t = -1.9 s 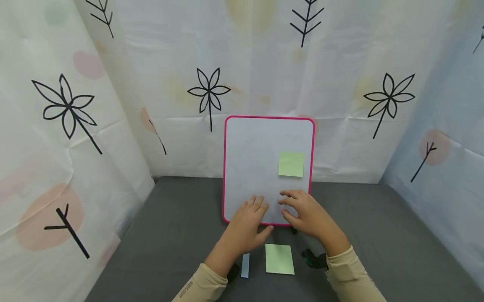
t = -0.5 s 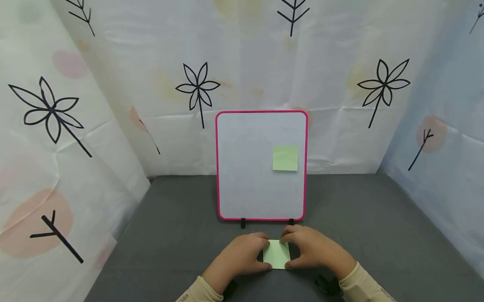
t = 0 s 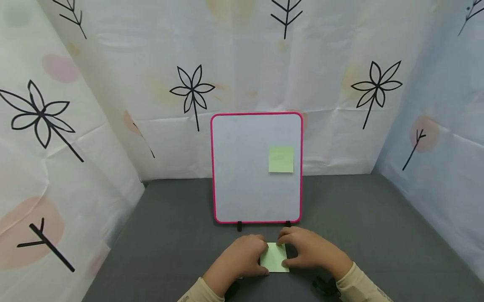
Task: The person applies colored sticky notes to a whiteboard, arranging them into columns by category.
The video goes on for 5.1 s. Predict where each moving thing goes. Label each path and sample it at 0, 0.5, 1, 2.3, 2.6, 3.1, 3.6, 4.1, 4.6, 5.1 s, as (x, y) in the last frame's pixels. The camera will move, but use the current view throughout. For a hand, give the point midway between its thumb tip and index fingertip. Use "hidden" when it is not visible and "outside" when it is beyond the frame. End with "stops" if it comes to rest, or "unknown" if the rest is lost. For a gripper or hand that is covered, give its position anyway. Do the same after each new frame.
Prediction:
left hand: (264, 269) (263, 270) (265, 270) (262, 266) (262, 264) (264, 264) (260, 263) (264, 261) (273, 266) (271, 276)

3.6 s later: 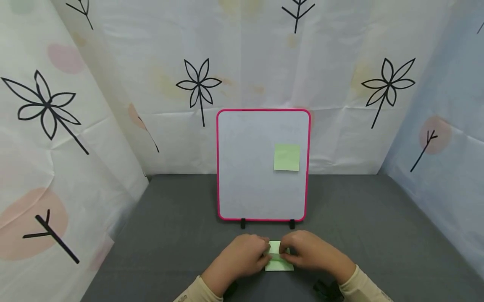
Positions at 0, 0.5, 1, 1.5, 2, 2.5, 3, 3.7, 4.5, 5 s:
left hand: (264, 261) (268, 260) (278, 265) (275, 275) (273, 280) (269, 278) stops

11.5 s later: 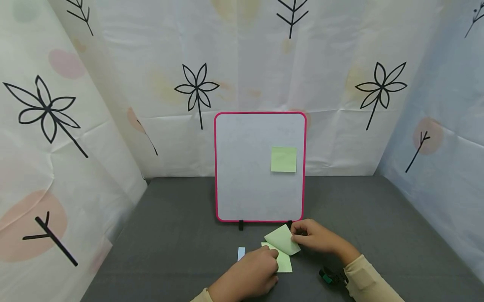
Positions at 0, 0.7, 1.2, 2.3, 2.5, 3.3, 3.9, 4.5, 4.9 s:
light green square sticky note: (284, 240) (284, 239) (285, 239) (287, 238) (287, 237) (290, 235) (292, 230) (288, 222) (289, 218)
right hand: (293, 243) (295, 242) (295, 241) (294, 239) (294, 238) (296, 237) (301, 233) (296, 228) (297, 223)

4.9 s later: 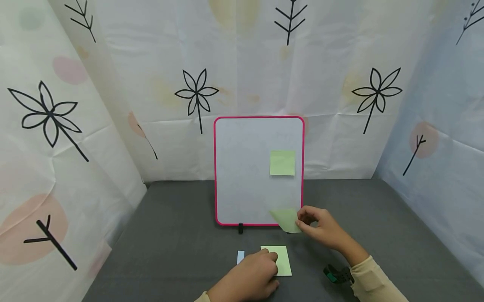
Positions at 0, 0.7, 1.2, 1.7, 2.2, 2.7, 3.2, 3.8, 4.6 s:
light green square sticky note: (288, 221) (293, 209) (290, 205) (279, 182) (283, 186) (280, 187) (280, 190) (279, 192) (281, 195)
left hand: (266, 285) (267, 285) (268, 287) (268, 287) (269, 286) (269, 286) (270, 286) (269, 285) (274, 253)
right hand: (296, 225) (303, 216) (300, 214) (287, 191) (291, 193) (289, 195) (287, 198) (286, 202) (285, 207)

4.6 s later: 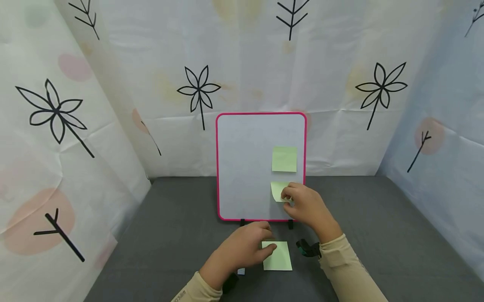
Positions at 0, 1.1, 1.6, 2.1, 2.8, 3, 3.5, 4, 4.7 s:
left hand: (274, 249) (274, 199) (276, 201) stops
right hand: (286, 204) (282, 207) (282, 207) (282, 206) (275, 197) (273, 196) (273, 196) (273, 196) (277, 195)

